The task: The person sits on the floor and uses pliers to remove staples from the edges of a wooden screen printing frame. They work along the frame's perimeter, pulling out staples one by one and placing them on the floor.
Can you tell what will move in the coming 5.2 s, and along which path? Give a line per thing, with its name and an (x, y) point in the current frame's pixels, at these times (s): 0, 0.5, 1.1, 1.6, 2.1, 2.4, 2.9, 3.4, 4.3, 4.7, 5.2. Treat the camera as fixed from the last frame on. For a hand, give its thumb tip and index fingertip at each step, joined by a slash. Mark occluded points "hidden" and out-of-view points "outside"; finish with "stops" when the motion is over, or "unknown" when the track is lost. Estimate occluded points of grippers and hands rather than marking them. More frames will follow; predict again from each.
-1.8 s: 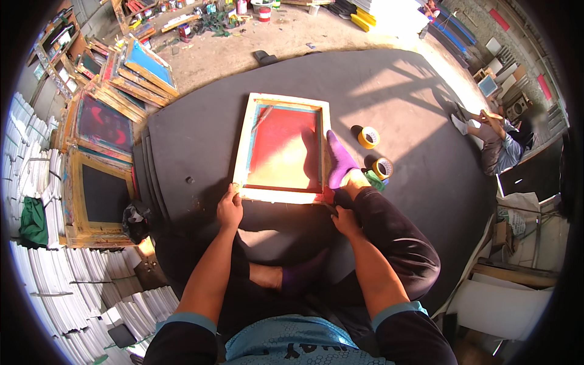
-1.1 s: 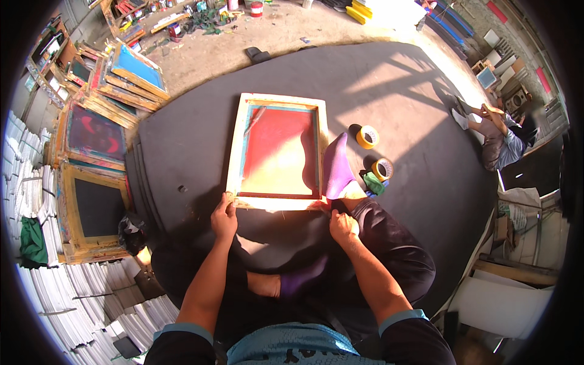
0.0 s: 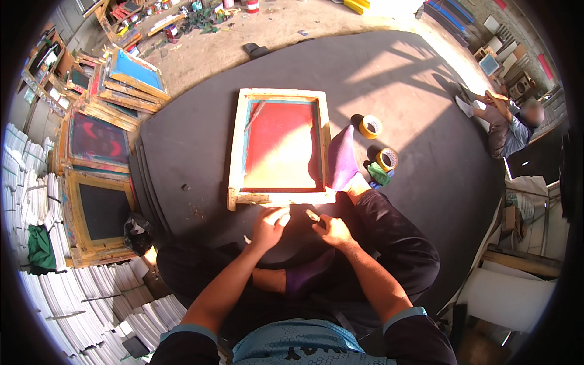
pliers with dark handles: (317, 220) (304, 226) (326, 208) (329, 204) (331, 208) (328, 206) (302, 223) (284, 229) (331, 210) stops
left hand: (286, 216)/(285, 209) (287, 213)/(288, 216) (200, 210)/(207, 215) (232, 200)/(231, 200) (232, 202)/(231, 201) (231, 201)/(229, 200) (277, 219)/(276, 213) (266, 218)/(267, 220) (226, 201)/(226, 205) stops
right hand: (314, 227)/(320, 223) (303, 234)/(306, 230) (327, 218)/(335, 214) (332, 212)/(334, 212) (332, 215)/(337, 211) (327, 212)/(332, 209) (300, 229)/(307, 225) (283, 238)/(285, 233) (327, 217)/(328, 219) (329, 214)/(333, 217) (332, 213)/(339, 216)

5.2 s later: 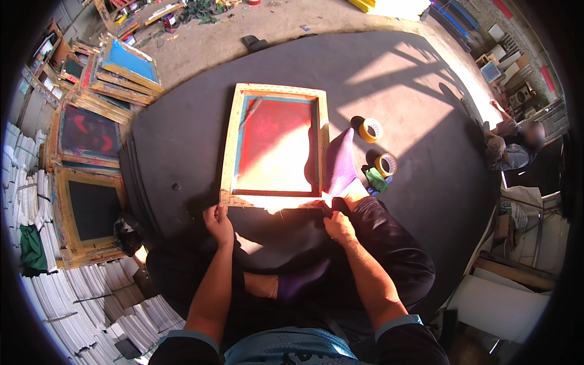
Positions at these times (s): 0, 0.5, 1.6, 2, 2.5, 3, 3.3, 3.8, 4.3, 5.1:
pliers with dark handles: (328, 211) (326, 211) (250, 231) (261, 227) (322, 213) (322, 210) (324, 210) (323, 212) (290, 222) (247, 237)
left hand: (220, 205)/(220, 207) (219, 205)/(220, 208) (236, 220)/(241, 220) (185, 212)/(192, 217) (224, 206)/(219, 201) (225, 210)/(219, 203) (227, 210)/(220, 204) (227, 211)/(219, 204) (244, 218)/(239, 212) (230, 213)/(232, 220)
right hand: (326, 217)/(333, 220) (322, 216)/(327, 220) (253, 239)/(257, 228) (260, 237)/(266, 231) (318, 219)/(324, 217) (317, 217)/(325, 219) (320, 217)/(328, 214) (320, 218)/(326, 219) (286, 231)/(295, 229) (242, 240)/(242, 242)

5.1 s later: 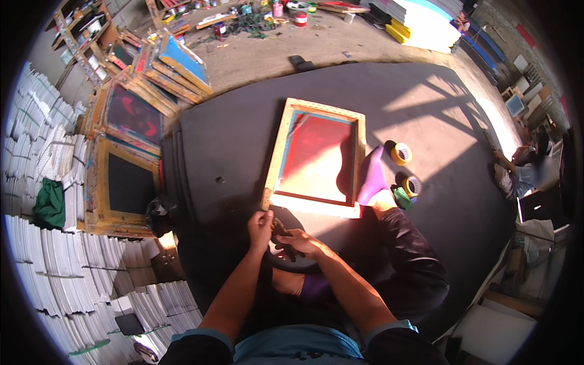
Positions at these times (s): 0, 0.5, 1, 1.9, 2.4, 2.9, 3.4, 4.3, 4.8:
pliers with dark handles: (282, 235) (329, 227) (346, 220) (344, 222) (311, 234) (290, 230) (332, 229) (344, 225) (342, 224)
left hand: (270, 211)/(270, 218) (225, 201)/(235, 208) (257, 204)/(258, 207) (263, 209)/(259, 207) (292, 220)/(290, 216) (283, 213)/(282, 219) (230, 202)/(235, 207) (264, 209)/(261, 206) (262, 210)/(258, 204)
right hand: (278, 237)/(275, 239) (323, 232)/(324, 236) (341, 227)/(342, 232) (340, 227)/(345, 228) (307, 241)/(310, 242) (287, 236)/(286, 238) (325, 234)/(326, 238) (339, 233)/(345, 236) (339, 230)/(344, 231)

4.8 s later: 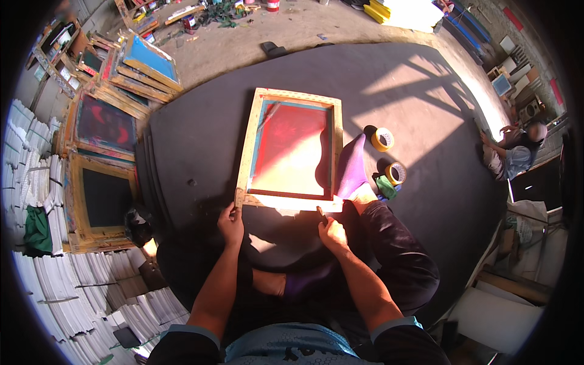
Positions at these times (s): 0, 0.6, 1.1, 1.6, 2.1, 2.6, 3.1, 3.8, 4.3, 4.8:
pliers with dark handles: (323, 216) (286, 230) (245, 226) (248, 224) (317, 216) (321, 210) (320, 213) (287, 230) (250, 227) (277, 225)
left hand: (239, 208)/(235, 203) (268, 220)/(266, 213) (234, 209)/(233, 212) (215, 203)/(212, 207) (242, 205)/(235, 200) (243, 209)/(236, 201) (243, 210)/(236, 202) (260, 219)/(259, 212) (238, 207)/(240, 210) (212, 200)/(217, 208)
right hand: (321, 223)/(327, 223) (280, 238)/(283, 236) (239, 233)/(240, 235) (244, 229)/(243, 232) (310, 222)/(310, 225) (316, 218)/(318, 221) (319, 219)/(323, 223) (282, 234)/(285, 236) (245, 231)/(244, 233) (270, 231)/(271, 227)

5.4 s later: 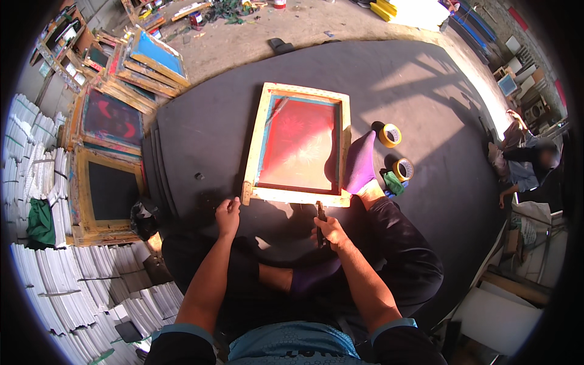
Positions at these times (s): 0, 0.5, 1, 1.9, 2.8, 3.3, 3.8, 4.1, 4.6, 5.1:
pliers with dark handles: (321, 214) (324, 213) (321, 210) (326, 211) (321, 206) (322, 207) (288, 229) (277, 228) (316, 212) (322, 204)
left hand: (237, 197)/(237, 207) (245, 198)/(243, 205) (248, 198)/(246, 203) (249, 200)/(245, 206) (252, 201)/(247, 202) (253, 201)/(246, 204) (276, 217)/(276, 217) (264, 210)/(263, 218) (222, 193)/(223, 204) (248, 200)/(241, 197)
right hand: (314, 218)/(315, 222) (323, 221)/(331, 217) (326, 217)/(326, 200) (326, 217)/(333, 211) (325, 213)/(325, 204) (323, 215)/(328, 208) (285, 236)/(291, 234) (273, 236)/(272, 236) (308, 218)/(313, 225) (316, 209)/(322, 218)

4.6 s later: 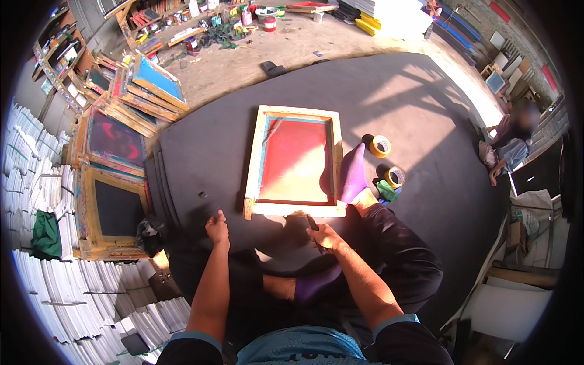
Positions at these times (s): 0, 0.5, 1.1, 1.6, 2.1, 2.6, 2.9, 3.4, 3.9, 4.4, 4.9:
pliers with dark handles: (312, 224) (317, 216) (317, 219) (314, 220) (286, 236) (278, 234) (285, 235) (309, 222) (309, 221) (308, 223) (278, 237)
left hand: (221, 211)/(223, 221) (246, 217)/(239, 215) (249, 217)/(242, 218) (247, 218)/(241, 219) (269, 230)/(268, 222) (266, 225)/(266, 224) (249, 215)/(248, 218) (245, 215)/(241, 220) (248, 217)/(242, 220) (246, 218)/(240, 221) (270, 231)/(268, 225)
right hand: (305, 230)/(310, 236) (311, 221)/(319, 229) (316, 224)/(321, 228) (313, 224)/(318, 226) (282, 242)/(287, 243) (272, 243)/(274, 244) (280, 243)/(280, 239) (303, 230)/(311, 234) (304, 227)/(313, 227) (305, 231)/(311, 229) (273, 245)/(273, 247)

